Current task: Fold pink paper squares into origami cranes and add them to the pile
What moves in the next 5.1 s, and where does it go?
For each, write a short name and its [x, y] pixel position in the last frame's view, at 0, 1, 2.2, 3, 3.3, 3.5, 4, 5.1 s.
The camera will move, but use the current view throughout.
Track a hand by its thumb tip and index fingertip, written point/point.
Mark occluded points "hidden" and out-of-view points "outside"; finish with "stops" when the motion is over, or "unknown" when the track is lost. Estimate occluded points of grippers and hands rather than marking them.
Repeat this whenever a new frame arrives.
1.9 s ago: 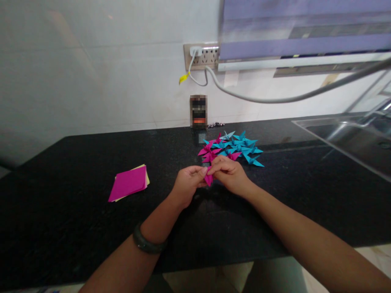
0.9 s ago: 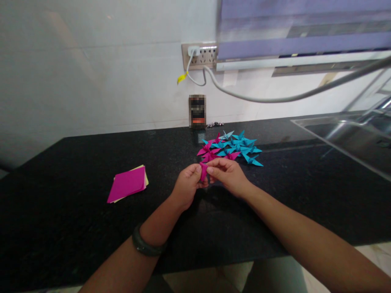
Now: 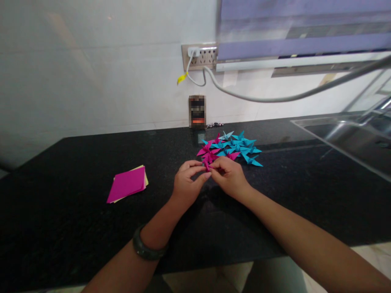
pink origami crane: [207, 166] [206, 168] [205, 170] [207, 173] [210, 178] stops
left hand: [209, 173]/[208, 170] [202, 171]/[208, 171] [202, 171]/[207, 171] [207, 172]/[203, 168] [210, 173]/[208, 177] [206, 171]/[206, 178] [206, 169]/[205, 177] [207, 168]/[206, 181]
right hand: [211, 169]/[211, 172] [208, 170]/[203, 164] [208, 171]/[206, 171] [208, 167]/[208, 170] [208, 170]/[211, 175] [207, 171]/[205, 168] [209, 175]/[205, 169] [207, 179]/[207, 174]

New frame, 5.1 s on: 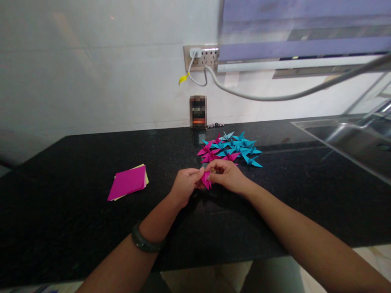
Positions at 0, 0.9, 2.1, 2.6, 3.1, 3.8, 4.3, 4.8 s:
pink origami crane: [206, 179] [207, 177] [203, 173] [205, 165] [206, 165] [205, 169] stops
left hand: [207, 168]/[205, 180] [210, 175]/[204, 172] [202, 169]/[199, 167] [208, 171]/[206, 171] [210, 173]/[207, 174] [204, 165]/[204, 173] [205, 169]/[203, 169] [209, 173]/[205, 173]
right hand: [206, 178]/[207, 173] [207, 171]/[209, 175] [208, 176]/[202, 171] [209, 166]/[210, 171] [208, 168]/[211, 169] [214, 172]/[207, 177] [206, 171]/[203, 167] [208, 170]/[207, 173]

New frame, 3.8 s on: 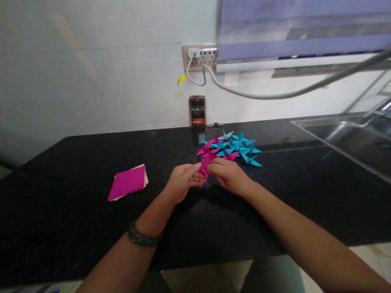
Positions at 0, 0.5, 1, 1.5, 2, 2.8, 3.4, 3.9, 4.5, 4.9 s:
pink origami crane: [204, 168] [202, 169] [202, 168] [202, 168] [206, 170] [201, 178] [199, 176] [196, 172] [204, 168] [203, 167]
left hand: [203, 165]/[202, 173] [204, 169]/[201, 168] [207, 172]/[203, 172] [205, 172]/[204, 174] [208, 170]/[207, 175] [207, 171]/[206, 175] [206, 168]/[205, 173] [204, 167]/[199, 172] [202, 165]/[199, 167] [196, 165]/[193, 170]
right hand: [212, 171]/[205, 176] [204, 170]/[201, 167] [207, 169]/[206, 172] [205, 171]/[210, 175] [207, 166]/[207, 167] [206, 172]/[207, 169] [208, 172]/[205, 175] [207, 168]/[205, 167] [206, 168]/[213, 174] [208, 167]/[215, 173]

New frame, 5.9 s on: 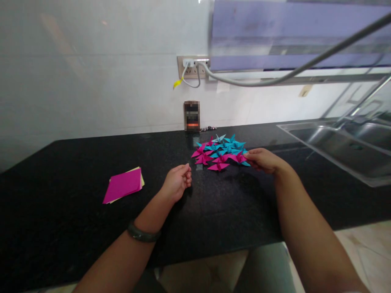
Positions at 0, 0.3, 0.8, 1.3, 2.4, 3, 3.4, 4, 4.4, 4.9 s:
pink paper square: [123, 185] [123, 185] [123, 185] [128, 183] [203, 168] [200, 173] [199, 173] [198, 172] [199, 174] [192, 167]
left hand: [190, 164]/[189, 171] [172, 152]/[172, 157] [129, 201]/[131, 176] [138, 194]/[134, 185] [199, 173]/[180, 148] [197, 175]/[196, 170] [196, 172]/[196, 170] [198, 174]/[196, 172] [183, 163]/[198, 172] [188, 167]/[191, 163]
right hand: [241, 156]/[250, 161] [236, 160]/[246, 163] [238, 157]/[245, 164] [239, 148]/[242, 151] [208, 164]/[209, 162] [202, 173]/[203, 170] [201, 171]/[203, 170] [200, 173]/[202, 172] [205, 174]/[201, 174] [204, 168]/[206, 169]

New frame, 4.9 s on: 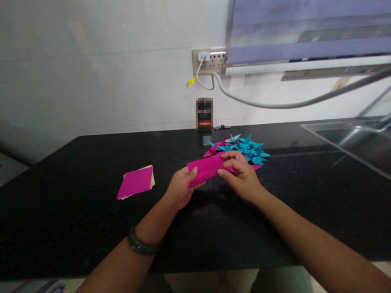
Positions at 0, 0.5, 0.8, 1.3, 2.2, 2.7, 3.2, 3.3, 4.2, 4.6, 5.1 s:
pink paper square: [206, 168] [209, 169] [211, 170] [211, 171] [212, 185] [213, 184] [210, 176] [210, 176] [205, 173] [210, 176] [211, 182]
left hand: [201, 168]/[203, 164] [206, 174]/[208, 165] [208, 175]/[210, 168] [209, 177]/[211, 168] [211, 180]/[212, 184] [210, 179]/[209, 185] [204, 173]/[206, 179] [205, 173]/[206, 179] [199, 169]/[200, 175] [214, 181]/[205, 160] [201, 176]/[205, 178]
right hand: [219, 171]/[221, 172] [223, 161]/[225, 166] [225, 160]/[226, 165] [224, 160]/[226, 161] [217, 172]/[216, 164] [217, 170]/[218, 165] [207, 178]/[208, 177] [206, 179]/[207, 178] [209, 174]/[212, 178] [219, 174]/[218, 180] [216, 179]/[215, 184]

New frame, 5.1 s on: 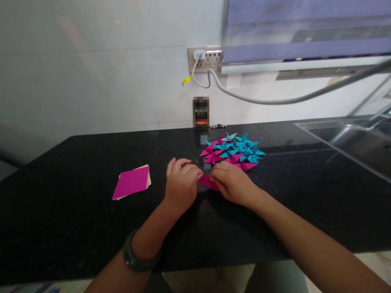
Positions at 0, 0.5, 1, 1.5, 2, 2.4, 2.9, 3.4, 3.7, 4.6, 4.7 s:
pink paper square: [207, 181] [207, 182] [205, 180] [196, 177] [199, 175] [205, 177] stops
left hand: [198, 175]/[202, 177] [198, 171]/[200, 173] [198, 168]/[195, 170] [196, 165]/[196, 168] [207, 176]/[205, 170] [202, 168]/[211, 174] [211, 175]/[211, 174] [211, 175]/[211, 175] [210, 176]/[213, 178] [204, 174]/[205, 176] [204, 174]/[205, 176]
right hand: [212, 178]/[211, 183] [212, 176]/[211, 181] [213, 167]/[214, 176] [213, 171]/[207, 176] [210, 175]/[213, 182] [210, 173]/[215, 180] [209, 172]/[214, 179] [209, 172]/[213, 177] [210, 173]/[212, 177] [211, 172]/[220, 185] [209, 173]/[221, 184]

